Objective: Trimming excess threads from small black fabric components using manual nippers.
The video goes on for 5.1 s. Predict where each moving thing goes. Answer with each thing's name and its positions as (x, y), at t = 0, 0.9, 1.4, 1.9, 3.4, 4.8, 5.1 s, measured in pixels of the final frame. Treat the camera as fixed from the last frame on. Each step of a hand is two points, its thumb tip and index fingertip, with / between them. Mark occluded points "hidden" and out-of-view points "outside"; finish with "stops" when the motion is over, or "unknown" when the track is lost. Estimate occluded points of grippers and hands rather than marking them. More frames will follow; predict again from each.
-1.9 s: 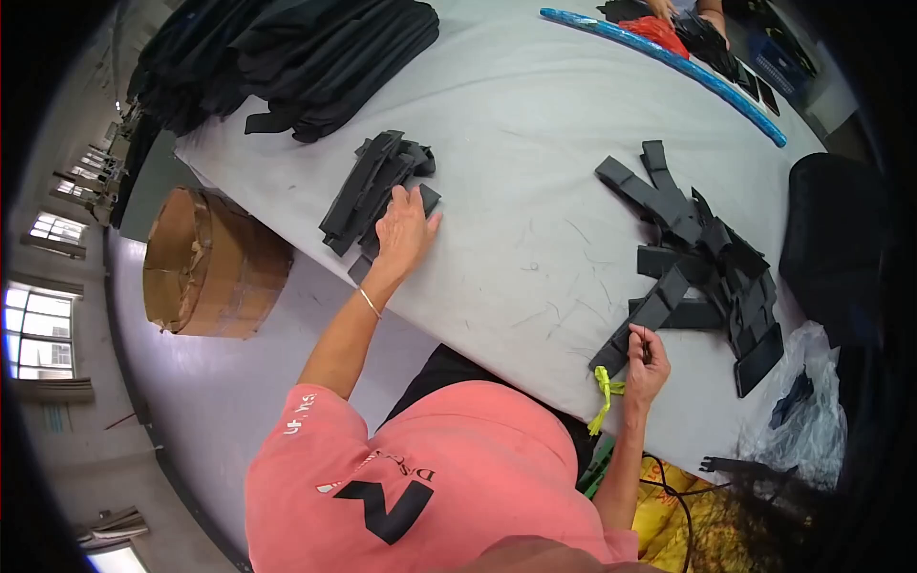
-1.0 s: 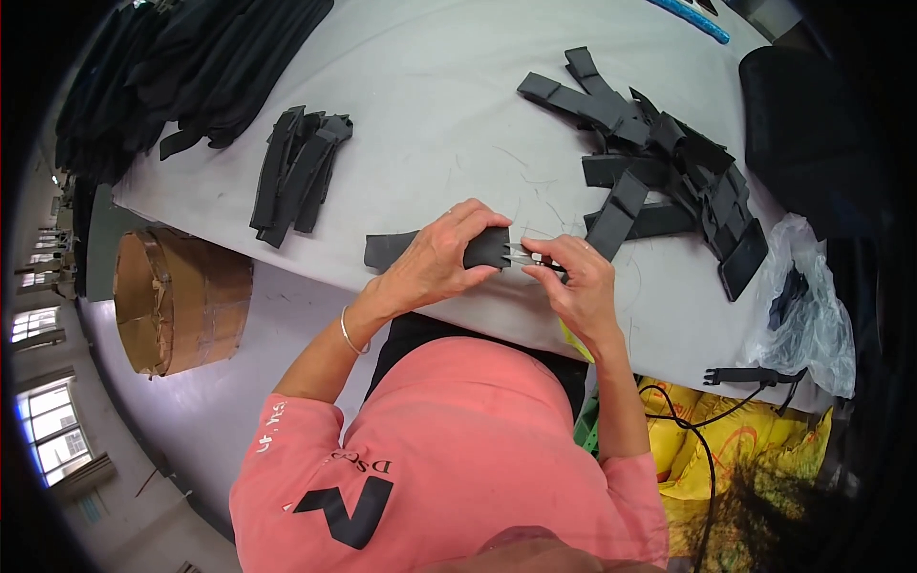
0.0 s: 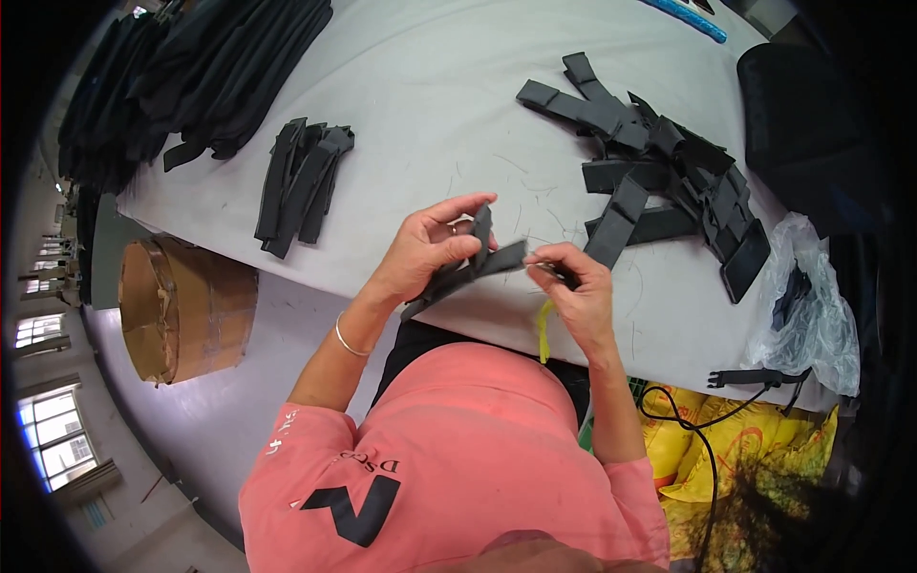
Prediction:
black fabric pouch component: (461, 272) (565, 248) (538, 253) (519, 261) (533, 294) (506, 275) (511, 287)
thread nippers with yellow cord: (556, 269) (584, 277) (583, 272) (610, 229) (606, 244) (557, 265) (534, 262)
left hand: (481, 246)/(494, 199) (559, 208)/(568, 210) (528, 220)/(559, 243) (508, 223)/(546, 246) (530, 292)/(555, 243) (495, 198)/(541, 202) (495, 198)/(545, 205)
right hand: (528, 274)/(527, 262) (574, 278)/(584, 251) (563, 268)/(574, 247) (603, 231)/(611, 211) (591, 242)/(589, 221) (543, 271)/(551, 251) (526, 267)/(532, 247)

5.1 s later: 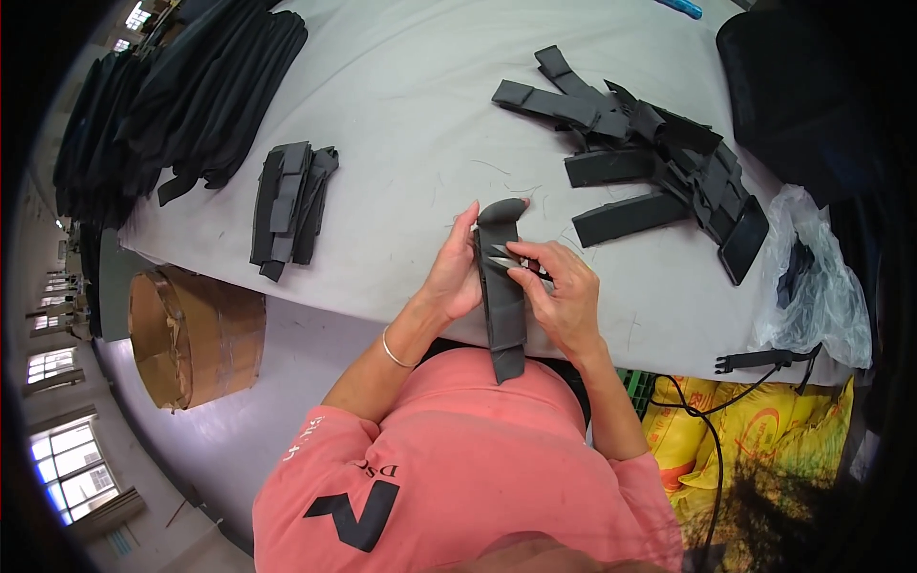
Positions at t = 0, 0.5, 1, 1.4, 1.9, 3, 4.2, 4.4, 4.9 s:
black fabric pouch component: (500, 291) (500, 295) (499, 297) (499, 302) (497, 305) (500, 304) (517, 320) (535, 335) (519, 291)
thread nippers with yellow cord: (520, 264) (513, 265) (513, 272) (516, 276) (523, 278) (525, 282) (557, 272) (558, 274) (589, 254)
left hand: (474, 204)/(526, 204) (486, 209)/(526, 221) (502, 221)/(531, 236) (508, 230)/(528, 250) (516, 234)/(531, 248) (520, 235)/(534, 258) (514, 322)/(506, 283) (523, 340)/(529, 304) (493, 287)/(517, 273)
right hand: (513, 270)/(516, 249) (517, 269)/(510, 252) (520, 276)/(510, 259) (529, 278)/(515, 268) (534, 282)/(525, 268) (536, 283)/(526, 271) (548, 279)/(548, 258) (550, 280)/(550, 256) (576, 250)/(585, 228)

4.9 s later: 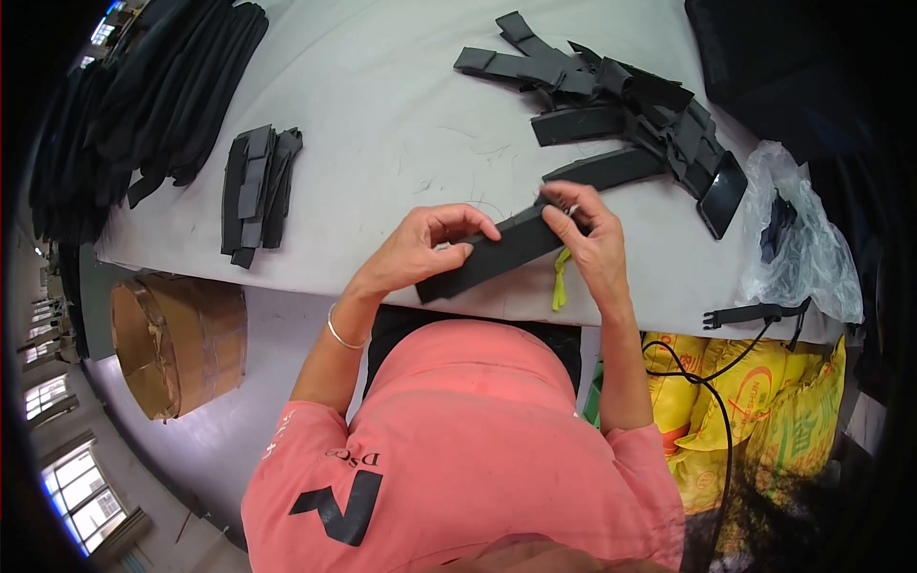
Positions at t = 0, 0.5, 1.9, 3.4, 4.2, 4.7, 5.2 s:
black fabric pouch component: (493, 252) (499, 194) (499, 220) (471, 202) (485, 209) (492, 201) (491, 197)
thread nippers with yellow cord: (563, 211) (595, 183) (588, 168) (524, 211) (538, 209) (512, 211) (513, 211)
left hand: (466, 250)/(490, 233) (493, 232)/(505, 220) (483, 254)/(470, 228) (471, 206)/(476, 202) (473, 212)/(492, 209) (485, 235)/(501, 217) (478, 232)/(488, 215)
right hand: (549, 208)/(558, 185) (561, 185)/(566, 179) (556, 164)/(557, 177) (516, 210)/(513, 198) (522, 216)/(521, 202) (508, 215)/(507, 201) (508, 213)/(507, 203)

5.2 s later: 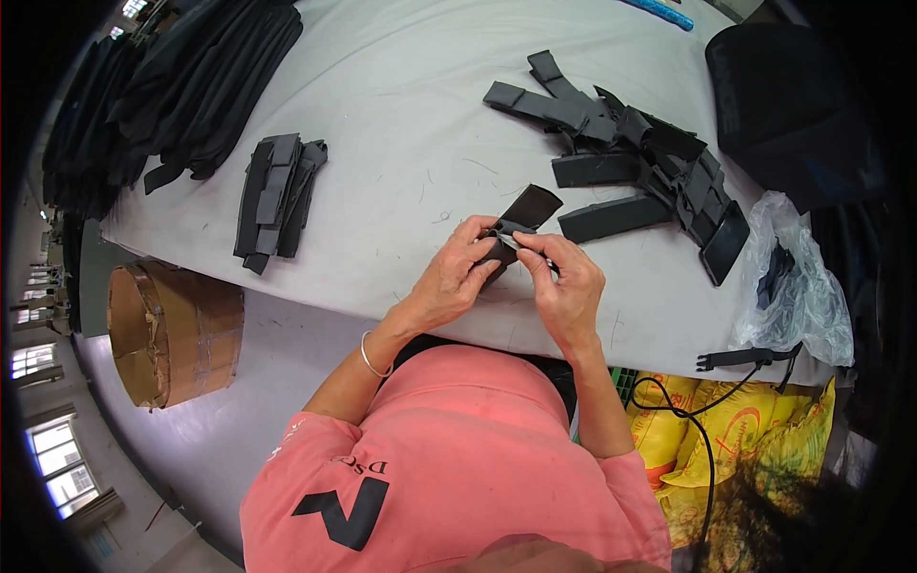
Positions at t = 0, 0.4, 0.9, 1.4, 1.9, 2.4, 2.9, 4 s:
black fabric pouch component: (509, 233) (509, 236) (464, 190) (492, 209) (492, 213) (477, 204) (478, 207) (480, 295)
thread nippers with yellow cord: (529, 249) (529, 252) (523, 255) (519, 270) (542, 248) (529, 269) (539, 267) (538, 237)
left hand: (493, 266)/(504, 250) (490, 265)/(501, 252) (461, 239)/(470, 228) (487, 253)/(484, 211) (492, 239)/(501, 221) (491, 238)/(489, 211) (491, 241)/(489, 214) (494, 237)/(510, 214)
right hand: (524, 251)/(524, 241) (525, 252)/(524, 242) (516, 265)/(515, 243) (524, 280)/(508, 258) (519, 244)/(521, 247) (517, 277)/(528, 260) (529, 274)/(536, 265) (511, 246)/(525, 208)

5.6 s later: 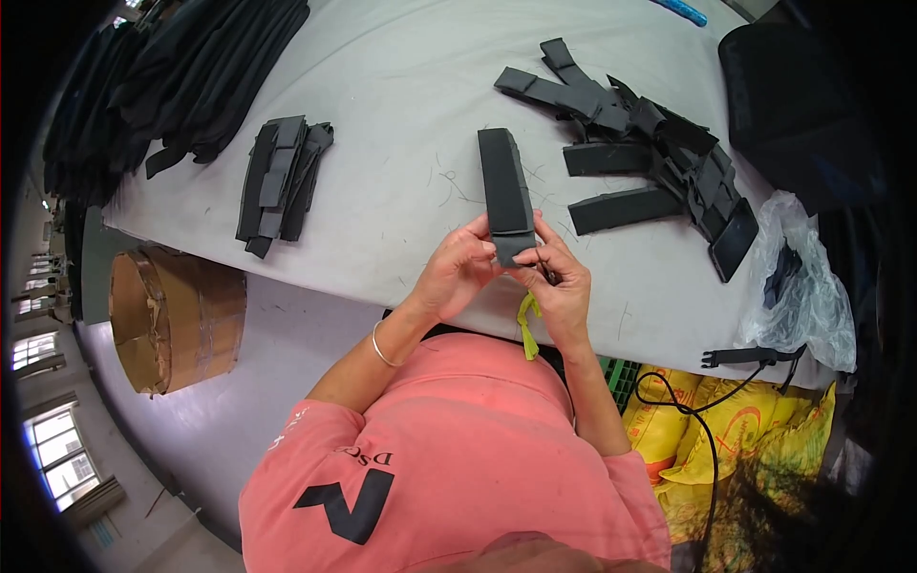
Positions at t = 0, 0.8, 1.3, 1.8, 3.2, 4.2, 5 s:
black fabric pouch component: (506, 198) (507, 202) (513, 206) (519, 211) (503, 200) (506, 221) (508, 245)
thread nippers with yellow cord: (545, 266) (516, 243) (532, 249) (582, 239) (548, 250) (532, 249) (554, 221)
left hand: (489, 242)/(517, 212) (500, 236)/(511, 227) (506, 242)/(518, 232) (506, 244)/(509, 230) (494, 233)/(495, 196) (487, 220)/(494, 212) (496, 240)/(505, 228)
right hand: (514, 267)/(515, 257) (516, 247)/(513, 226) (521, 245)/(522, 223) (553, 232)/(549, 224) (536, 263)/(535, 231) (531, 253)/(526, 238) (552, 224)/(553, 208)

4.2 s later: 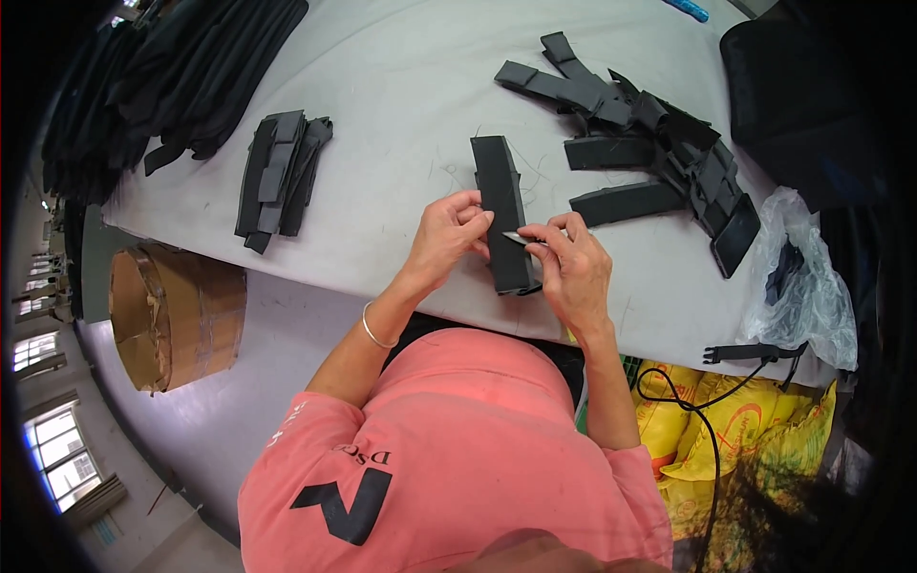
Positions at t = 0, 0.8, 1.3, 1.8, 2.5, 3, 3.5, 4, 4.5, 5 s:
black fabric pouch component: (506, 215) (509, 239) (493, 212) (484, 209) (486, 219) (488, 218) (465, 194) (479, 198) (472, 201) (468, 202)
thread nippers with yellow cord: (533, 244) (555, 215) (568, 243) (543, 260) (535, 251) (536, 248) (554, 251) (555, 248) (538, 243) (535, 241)
left hand: (488, 214)/(495, 207) (496, 234)/(505, 223) (485, 206)/(491, 200) (481, 199)/(489, 198) (487, 207)/(488, 199) (489, 209)/(490, 199) (478, 201)/(478, 199) (496, 223)/(491, 202) (491, 227)/(487, 202) (487, 231)/(484, 206)
right hand: (532, 247)/(527, 232) (553, 218)/(553, 203) (558, 246)/(555, 225) (538, 266)/(537, 247) (537, 256)/(536, 238) (539, 253)/(535, 240) (548, 258)/(551, 238) (549, 249)/(548, 234) (534, 246)/(535, 232) (530, 244)/(528, 233)

